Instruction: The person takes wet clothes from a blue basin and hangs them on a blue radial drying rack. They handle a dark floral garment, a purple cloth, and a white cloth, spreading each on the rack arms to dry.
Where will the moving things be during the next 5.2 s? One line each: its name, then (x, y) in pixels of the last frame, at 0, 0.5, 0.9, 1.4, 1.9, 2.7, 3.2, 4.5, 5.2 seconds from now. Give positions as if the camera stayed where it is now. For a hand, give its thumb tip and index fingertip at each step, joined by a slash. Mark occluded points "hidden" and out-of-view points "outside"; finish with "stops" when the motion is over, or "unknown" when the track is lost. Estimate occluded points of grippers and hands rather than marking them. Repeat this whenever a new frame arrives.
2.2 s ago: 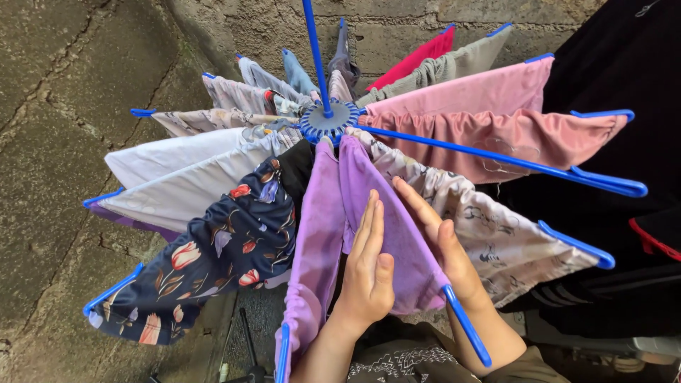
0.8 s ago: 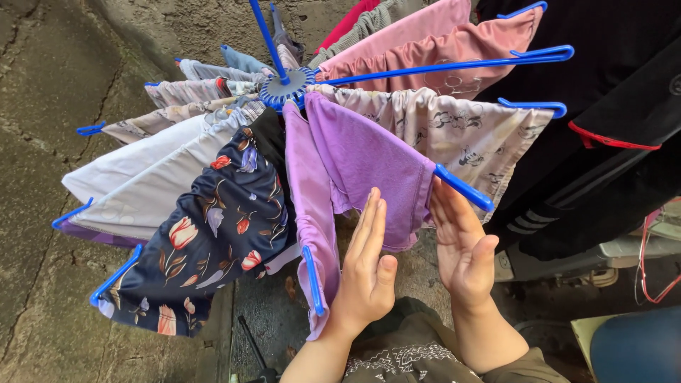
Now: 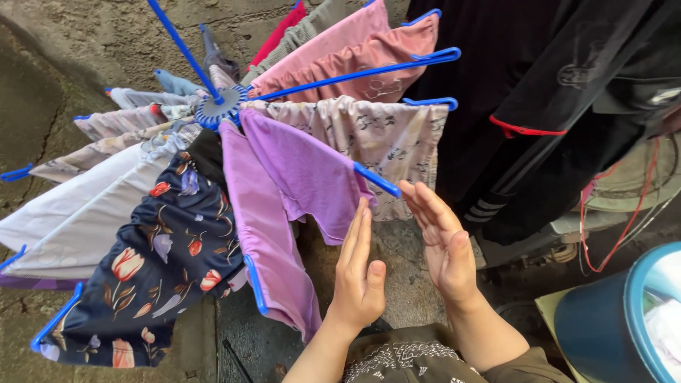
small white cloth garment: hidden outside outside outside outside outside outside outside (636, 377)
left hand: (377, 264)/(368, 211) (435, 281)/(431, 228) (499, 325)/(497, 268) outside/(594, 329) outside outside outside outside outside
right hand: (462, 235)/(418, 188) (521, 261)/(474, 208) (597, 327)/(546, 258) outside/(647, 334) outside outside outside (641, 382)/(627, 343) (629, 364)/(626, 362)

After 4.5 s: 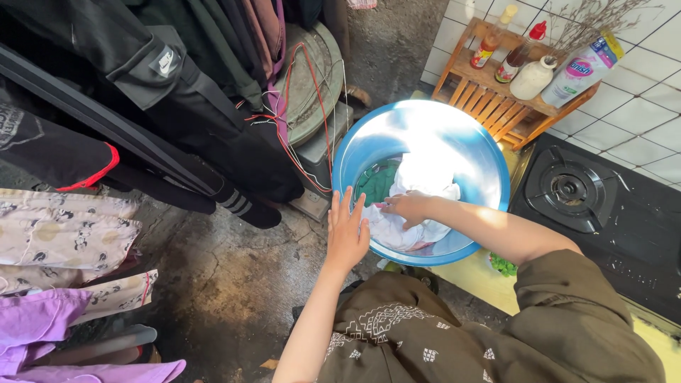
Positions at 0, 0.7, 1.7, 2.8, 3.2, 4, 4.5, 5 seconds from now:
small white cloth garment: (400, 228) (403, 229) (390, 212) (373, 208) (333, 227) (229, 320) outside outside
left hand: (364, 222)/(363, 196) (366, 223)/(366, 198) (357, 212)/(352, 193) (326, 209)/(327, 210) (288, 244)/(292, 240) (218, 348)/(233, 335) outside/(180, 382) outside
right hand: (405, 230)/(382, 211) (403, 216)/(402, 216) (395, 195)/(386, 198) (412, 176)/(402, 184) (395, 186)/(383, 194) (306, 242)/(292, 240) (280, 317)/(249, 287) (218, 296)/(220, 289)

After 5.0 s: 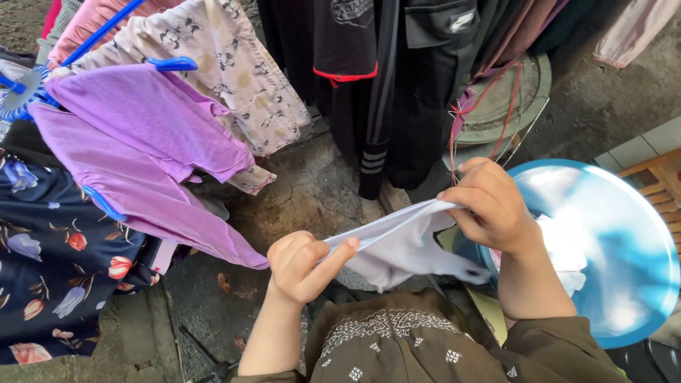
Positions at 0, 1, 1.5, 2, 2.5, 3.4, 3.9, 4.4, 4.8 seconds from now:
small white cloth garment: (396, 243) (360, 228) (359, 226) (369, 216) (369, 224) (370, 233) (380, 230) (366, 233) (361, 224)
left hand: (336, 240)/(351, 241) (292, 215)/(304, 219) (314, 234)/(311, 227) (304, 222)/(298, 215) (327, 223)/(323, 220) (344, 220)/(338, 218) (347, 227)/(342, 225) (330, 226)/(318, 225) (311, 214)/(306, 214)
right hand: (441, 201)/(442, 197) (411, 203)/(429, 202) (424, 205)/(439, 196) (435, 194)/(441, 189) (411, 201)/(415, 196) (392, 218)/(394, 213) (395, 209)/(400, 203) (413, 206)/(419, 203) (416, 207)/(422, 197)

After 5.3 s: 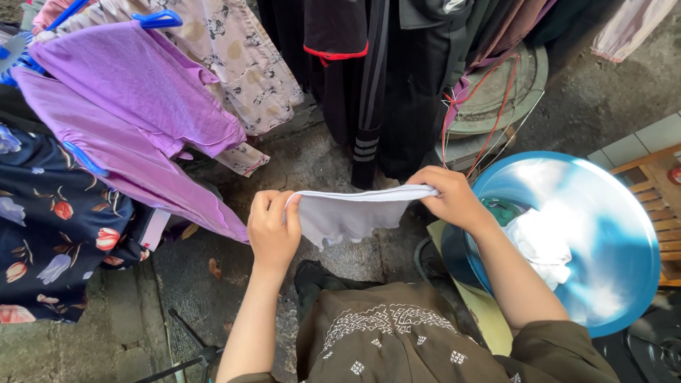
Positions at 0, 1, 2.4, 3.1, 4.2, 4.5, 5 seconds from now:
small white cloth garment: (353, 212) (382, 219) (367, 220) (365, 219) (382, 238) (380, 236) (364, 228)
left hand: (296, 195)/(293, 198) (376, 225)/(361, 196) (361, 202)/(361, 204) (328, 213)/(332, 215) (376, 223)/(373, 218) (368, 217)/(367, 219) (326, 210)/(330, 212)
right hand: (414, 191)/(407, 188) (384, 205)/(376, 191) (373, 215)/(373, 210) (395, 201)/(393, 201) (385, 216)/(378, 217) (385, 218)/(380, 218) (389, 219)/(384, 215)

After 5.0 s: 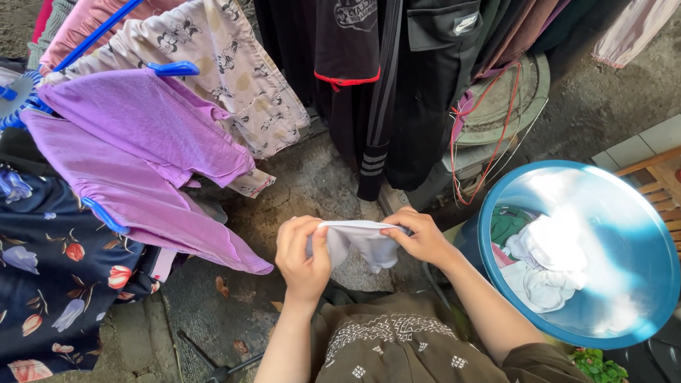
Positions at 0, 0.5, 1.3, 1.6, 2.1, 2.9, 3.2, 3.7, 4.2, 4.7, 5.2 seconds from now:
small white cloth garment: (360, 240) (358, 235) (372, 246) (382, 251) (380, 245) (359, 242) (360, 245) (354, 240) (347, 234) (352, 236) (365, 241)
left hand: (320, 225)/(324, 227) (311, 227)/(313, 230) (334, 230)/(332, 223) (374, 241)/(367, 226) (365, 234)/(363, 234) (322, 229)/(326, 230) (315, 228)/(317, 230) (302, 222)/(304, 225) (296, 224)/(297, 226) (306, 235)/(305, 236) (364, 240)/(357, 222)
right hand: (384, 229)/(379, 226) (390, 220)/(385, 217) (380, 223)/(376, 223) (377, 231)/(373, 231) (376, 235)/(371, 233) (382, 228)/(377, 225) (379, 238)/(382, 234) (393, 237)/(402, 236) (398, 220)/(399, 221) (378, 215)/(378, 214) (365, 222)/(366, 222)

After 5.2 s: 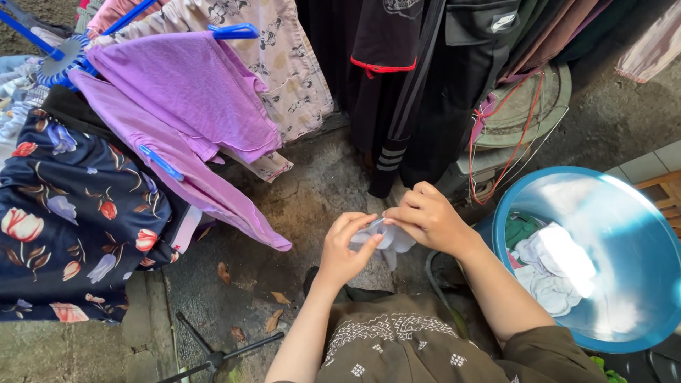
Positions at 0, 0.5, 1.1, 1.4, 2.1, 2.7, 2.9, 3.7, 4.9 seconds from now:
small white cloth garment: (383, 236) (383, 232) (370, 223) (359, 218) (343, 206) (310, 181) (292, 171) (208, 114) (151, 87)
left hand: (381, 235)/(376, 217) (371, 223)/(370, 225) (353, 224)/(352, 227) (341, 225)/(339, 226) (337, 219)/(334, 222) (304, 200)/(299, 202) (283, 187)/(279, 192) (202, 146)/(195, 148) (156, 120)/(157, 130)
right hand: (386, 217)/(387, 217) (391, 213)/(389, 213) (391, 195)/(389, 194) (378, 180)/(376, 181) (352, 159)/(351, 159) (320, 133)/(315, 126) (302, 120)/(297, 112) (224, 48)/(220, 41) (137, 37)/(130, 30)

